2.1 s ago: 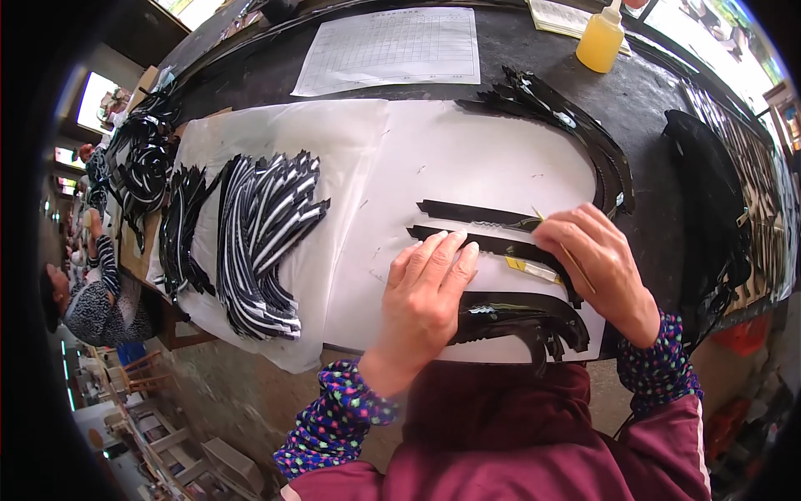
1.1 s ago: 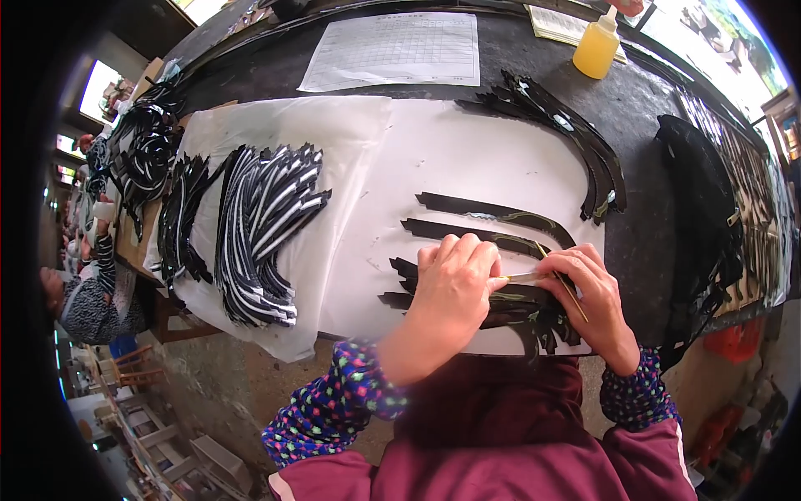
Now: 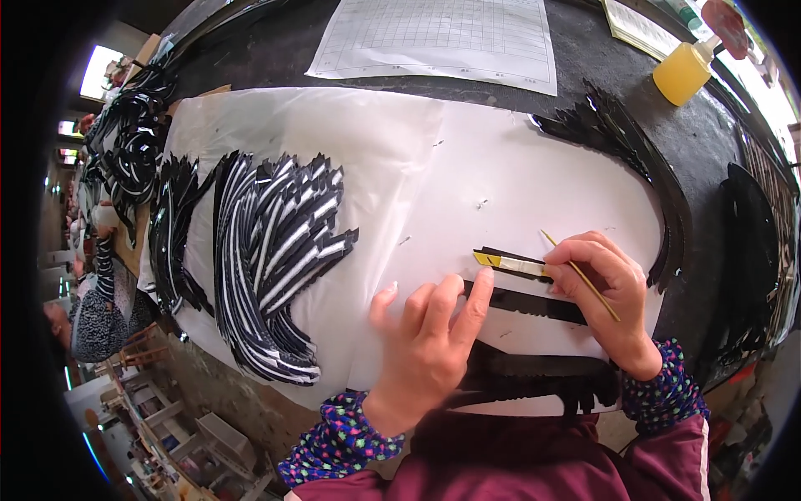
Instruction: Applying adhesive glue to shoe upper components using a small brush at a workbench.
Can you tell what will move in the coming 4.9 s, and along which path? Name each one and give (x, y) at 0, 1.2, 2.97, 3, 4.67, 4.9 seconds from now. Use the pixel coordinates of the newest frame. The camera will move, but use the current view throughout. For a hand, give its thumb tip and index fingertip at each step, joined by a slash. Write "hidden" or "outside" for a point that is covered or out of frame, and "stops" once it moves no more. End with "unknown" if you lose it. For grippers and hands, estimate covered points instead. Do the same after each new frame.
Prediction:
thin brass-colored applicator stick: (581, 276) (578, 280) (571, 237) (574, 240) (581, 277) (593, 293)
left hand: (446, 312)/(483, 274) (469, 308)/(480, 294) (447, 306)/(498, 263) (450, 306)/(499, 263) (454, 319)/(466, 294) (454, 324)/(465, 297)
right hand: (557, 267)/(550, 257) (556, 271)/(551, 259) (525, 247)/(518, 249) (524, 248)/(517, 249) (567, 261)/(560, 258) (566, 276)/(561, 276)

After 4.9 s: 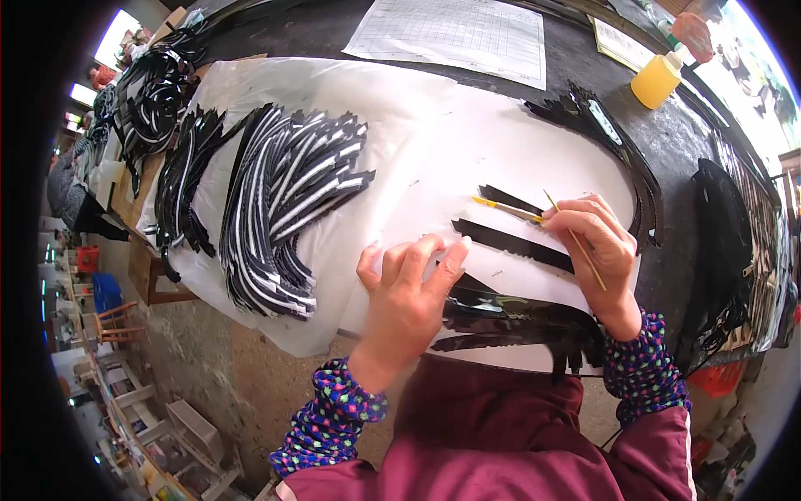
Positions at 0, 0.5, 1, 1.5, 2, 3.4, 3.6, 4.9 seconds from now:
flat template strip with yellow ends: (509, 209) (493, 238) (492, 238) (491, 241) (492, 241) (492, 243) (492, 242) (480, 230)
thin brass-colored applicator stick: (576, 240) (555, 253) (553, 260) (547, 264) (548, 267) (544, 269) (544, 270) (526, 222)
left hand: (449, 274)/(462, 245) (468, 292)/(466, 256) (474, 296)/(471, 260) (473, 293)/(475, 258) (472, 290)/(477, 251) (464, 286)/(478, 250) (461, 286)/(478, 250) (455, 279)/(483, 241)
right hand: (552, 227)/(547, 222) (533, 246)/(528, 242) (536, 255)/(526, 245) (532, 266)/(521, 246) (532, 268)/(521, 249) (532, 276)/(522, 251) (531, 275)/(523, 250) (491, 224)/(482, 226)

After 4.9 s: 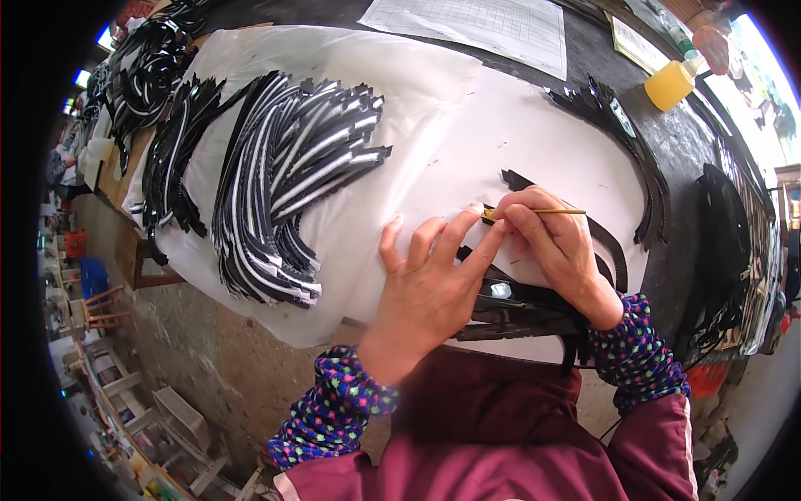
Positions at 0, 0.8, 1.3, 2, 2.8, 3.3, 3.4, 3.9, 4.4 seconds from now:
flat template strip with yellow ends: (496, 215) (515, 222) (509, 210) (523, 219) (551, 256) (535, 245) (540, 242) (508, 290) (524, 250)
thin brass-colored applicator stick: (546, 210) (559, 244) (571, 238) (581, 262) (590, 290) (577, 282) (580, 279) (563, 309) (577, 273)
curved black shoe upper strip: (598, 263) (529, 231) (541, 201) (540, 205) (565, 226) stops
curved black shoe upper strip: hidden hidden hidden (551, 295) (553, 282) (543, 276) (546, 274) (545, 262) (541, 250)
curved black shoe upper strip: hidden hidden hidden hidden (505, 299) (505, 299) (505, 299) (520, 276) (533, 286)
left hand: (467, 265)/(499, 228) (470, 258)/(495, 225) (470, 248)/(477, 207) (473, 280)/(473, 261) (488, 252)/(488, 239) (501, 245)/(490, 221) (490, 250)/(476, 221) (492, 242)/(485, 221) (487, 293)/(500, 262)
right hand: (510, 210)/(499, 212) (541, 236)/(540, 221) (552, 219)/(549, 211) (553, 242)/(549, 225) (569, 280)/(578, 269) (557, 268)/(560, 261) (559, 264)/(563, 258) (547, 297)/(546, 293) (556, 265)/(553, 257)

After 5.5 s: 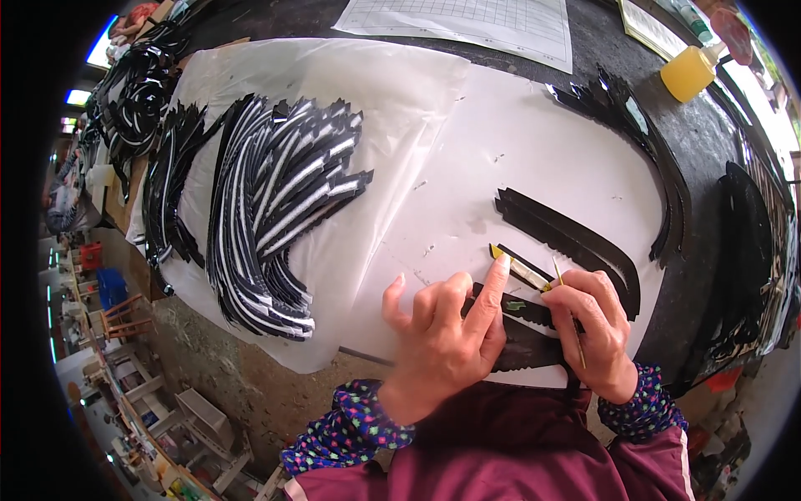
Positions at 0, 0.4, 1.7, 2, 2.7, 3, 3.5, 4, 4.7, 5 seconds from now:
flat template strip with yellow ends: (523, 271) (522, 269) (520, 269) (518, 269) (513, 255) (514, 252) (520, 257) (526, 240) (520, 247) (513, 257)
thin brass-colored applicator stick: (571, 313) (572, 311) (574, 313) (570, 316) (569, 256) (566, 255) (580, 253) (563, 275) (565, 283) (568, 284)
left hand: (489, 310)/(497, 262) (488, 310)/(497, 263) (482, 309)/(495, 264) (478, 312)/(508, 275) (488, 303)/(514, 265) (493, 303)/(514, 264) (494, 303)/(517, 264) (486, 292)/(488, 255) (460, 320)/(489, 289) (461, 321)/(484, 291)
right hand: (554, 304)/(550, 291) (552, 298)/(551, 288) (554, 301)/(557, 288) (552, 305)/(554, 291) (529, 258)/(521, 258) (525, 250)/(518, 252) (535, 253)/(534, 256) (545, 267)/(545, 257) (549, 273)/(547, 262) (551, 274)/(550, 261)

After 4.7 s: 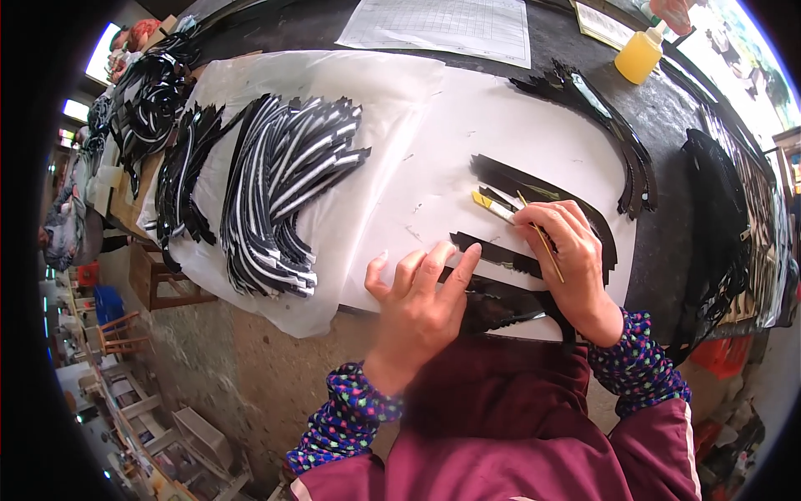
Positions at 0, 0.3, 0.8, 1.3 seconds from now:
flat template strip with yellow ends: (497, 208) (492, 217) (495, 242) (485, 252)
thin brass-colored applicator stick: (541, 237) (544, 236) (555, 256) (532, 271)
left hand: (449, 283)/(473, 249) (451, 284)/(469, 251) (452, 289)/(467, 257) (458, 291)/(464, 263)
right hand: (526, 230)/(522, 217) (527, 230)/(524, 217) (533, 243)/(527, 235) (515, 263)/(507, 251)

